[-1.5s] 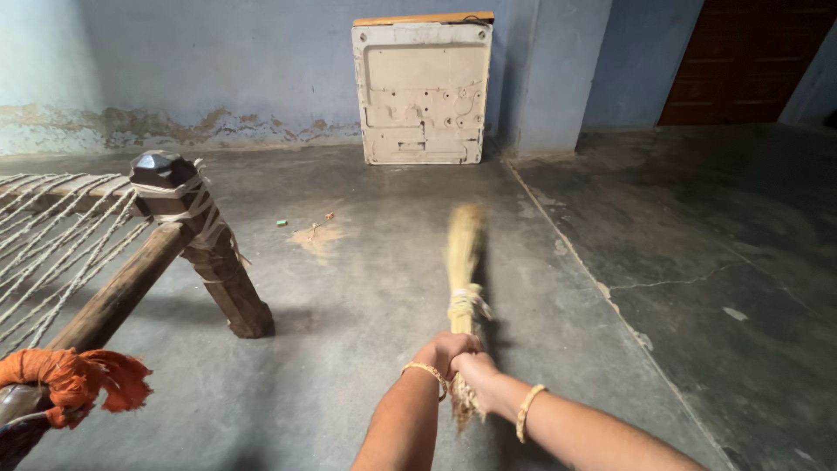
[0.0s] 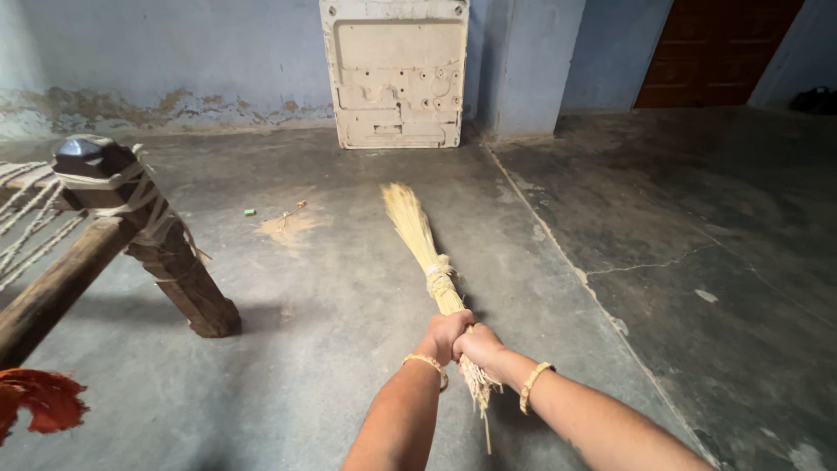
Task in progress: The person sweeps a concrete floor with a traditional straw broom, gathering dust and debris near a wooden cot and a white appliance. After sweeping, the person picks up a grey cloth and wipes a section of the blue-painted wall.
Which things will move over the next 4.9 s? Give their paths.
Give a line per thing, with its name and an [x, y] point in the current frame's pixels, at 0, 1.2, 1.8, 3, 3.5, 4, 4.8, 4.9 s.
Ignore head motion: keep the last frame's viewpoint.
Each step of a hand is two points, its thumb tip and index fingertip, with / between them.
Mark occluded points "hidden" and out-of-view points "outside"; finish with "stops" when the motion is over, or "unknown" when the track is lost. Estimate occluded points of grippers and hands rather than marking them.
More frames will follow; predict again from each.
straw broom: [439, 275] [431, 276] [455, 261] [484, 265] [452, 284] [444, 258] [437, 263] [430, 260]
left hand: [471, 317]/[472, 324] [464, 320]/[463, 325] [475, 307]/[470, 311] [487, 320]/[481, 320] [465, 328]/[465, 333] [472, 306]/[471, 308] [465, 300]/[466, 308] [460, 298]/[459, 307]
right hand: [456, 352]/[455, 347] [446, 353]/[444, 353] [443, 332]/[442, 332] [453, 337]/[472, 332] [445, 351]/[445, 346] [453, 337]/[461, 323] [448, 332]/[445, 325] [449, 332]/[451, 318]

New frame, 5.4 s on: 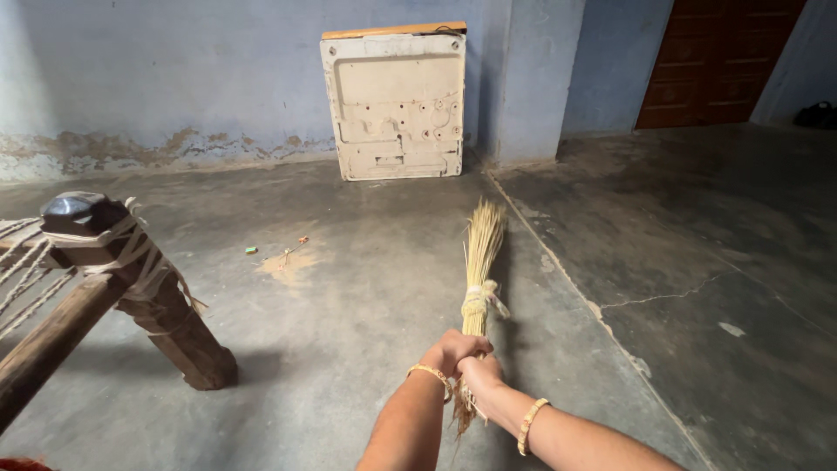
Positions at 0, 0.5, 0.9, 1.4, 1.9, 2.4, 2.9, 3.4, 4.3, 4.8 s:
straw broom: [477, 297] [424, 303] [437, 293] [487, 286] [496, 303] [470, 292] [506, 279] [466, 285] [473, 282] [502, 287]
left hand: [487, 348]/[482, 353] [463, 341]/[463, 347] [468, 337]/[466, 341] [502, 340]/[497, 345] [502, 352]/[498, 356] [501, 333]/[500, 339] [526, 325]/[522, 331] [503, 322]/[506, 329] [486, 331]/[487, 336] [526, 327]/[526, 334]
right hand: [460, 366]/[462, 357] [451, 380]/[451, 378] [449, 373]/[447, 369] [473, 367]/[484, 356] [473, 372]/[479, 368] [484, 366]/[482, 361] [499, 350]/[498, 346] [480, 344]/[479, 349] [461, 359]/[475, 346] [498, 352]/[496, 346]

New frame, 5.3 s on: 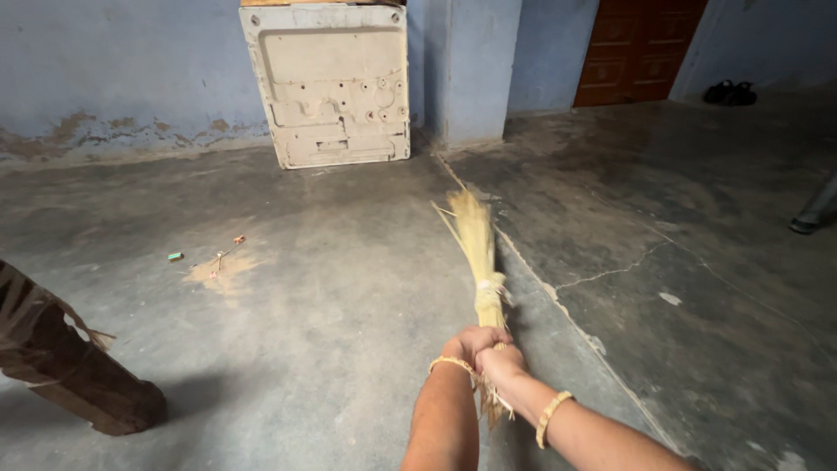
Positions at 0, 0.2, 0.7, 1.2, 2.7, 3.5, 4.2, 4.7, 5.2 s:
straw broom: [488, 290] [481, 300] [450, 278] [455, 285] [385, 255] [420, 243] [387, 277] [385, 258] [400, 266]
left hand: [507, 339]/[506, 343] [502, 341]/[502, 347] [482, 321]/[482, 329] [477, 331]/[473, 337] [424, 289]/[424, 294] [444, 282]/[443, 287] [413, 313]/[416, 318] [417, 297]/[415, 301] [419, 305]/[416, 313]
right hand: [481, 364]/[480, 358] [474, 367]/[472, 363] [468, 360]/[472, 346] [458, 361]/[455, 357] [415, 323]/[414, 322] [420, 309]/[417, 309] [400, 343]/[398, 341] [407, 330]/[410, 318] [402, 332]/[403, 324]

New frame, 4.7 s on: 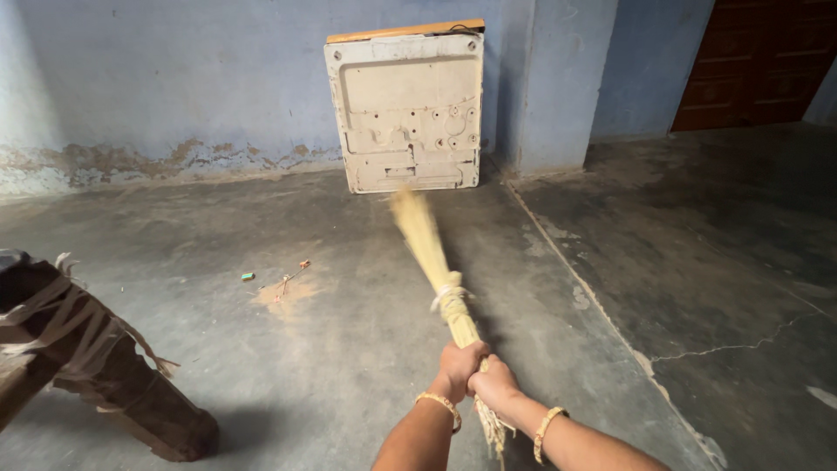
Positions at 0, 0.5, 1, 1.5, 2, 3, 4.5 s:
straw broom: [450, 298] [466, 308] [424, 302] [475, 308] [448, 308] [502, 270] [487, 275]
left hand: [484, 347]/[481, 350] [486, 355]/[482, 363] [461, 341]/[462, 347] [491, 358]/[488, 364] [478, 353]/[475, 362] [519, 318]/[520, 321] [520, 314]/[520, 321]
right hand: [472, 386]/[476, 370] [466, 385]/[467, 375] [454, 384]/[455, 365] [464, 384]/[463, 380] [465, 393]/[468, 377] [501, 334]/[511, 326] [511, 329]/[509, 329]

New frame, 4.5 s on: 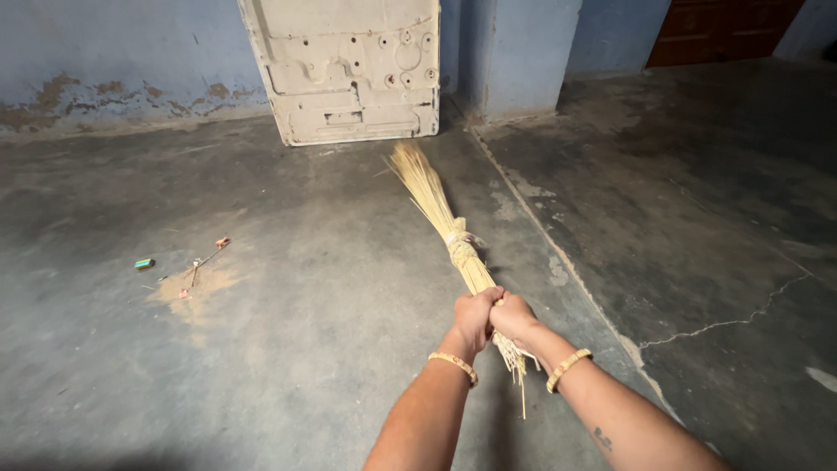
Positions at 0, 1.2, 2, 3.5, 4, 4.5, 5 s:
straw broom: [459, 243] [408, 263] [409, 269] [370, 259] [341, 266] [402, 279] [320, 310]
left hand: [498, 289]/[499, 296] [459, 301]/[460, 306] [451, 310]/[454, 319] [403, 294]/[406, 304] [397, 302]/[396, 304] [433, 326]/[433, 334] [385, 343]/[389, 352]
right hand: [488, 306]/[486, 305] [456, 324]/[448, 318] [445, 332]/[436, 328] [397, 315]/[395, 312] [394, 329]/[391, 316] [419, 345]/[413, 339] [386, 367]/[375, 364]

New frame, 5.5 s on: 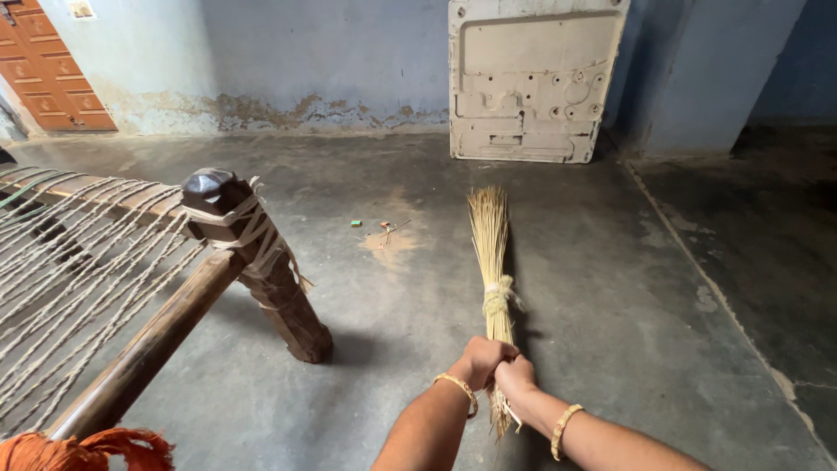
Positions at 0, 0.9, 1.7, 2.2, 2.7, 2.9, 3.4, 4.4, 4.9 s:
straw broom: [496, 296] [446, 281] [447, 324] [434, 292] [405, 341] [420, 345] [437, 294] [426, 289] [438, 334]
left hand: [516, 348]/[513, 356] [480, 332]/[478, 335] [483, 374]/[484, 377] [482, 341]/[472, 340] [479, 356]/[458, 368] [488, 370]/[463, 379] [478, 331]/[467, 330] [465, 324]/[456, 323] [510, 359]/[473, 366]
right hand: [497, 365]/[493, 358] [474, 350]/[475, 342] [476, 390]/[471, 380] [476, 359]/[476, 350] [477, 384]/[472, 369] [484, 391]/[478, 386] [478, 353]/[471, 344] [464, 348]/[458, 339] [508, 388]/[501, 372]

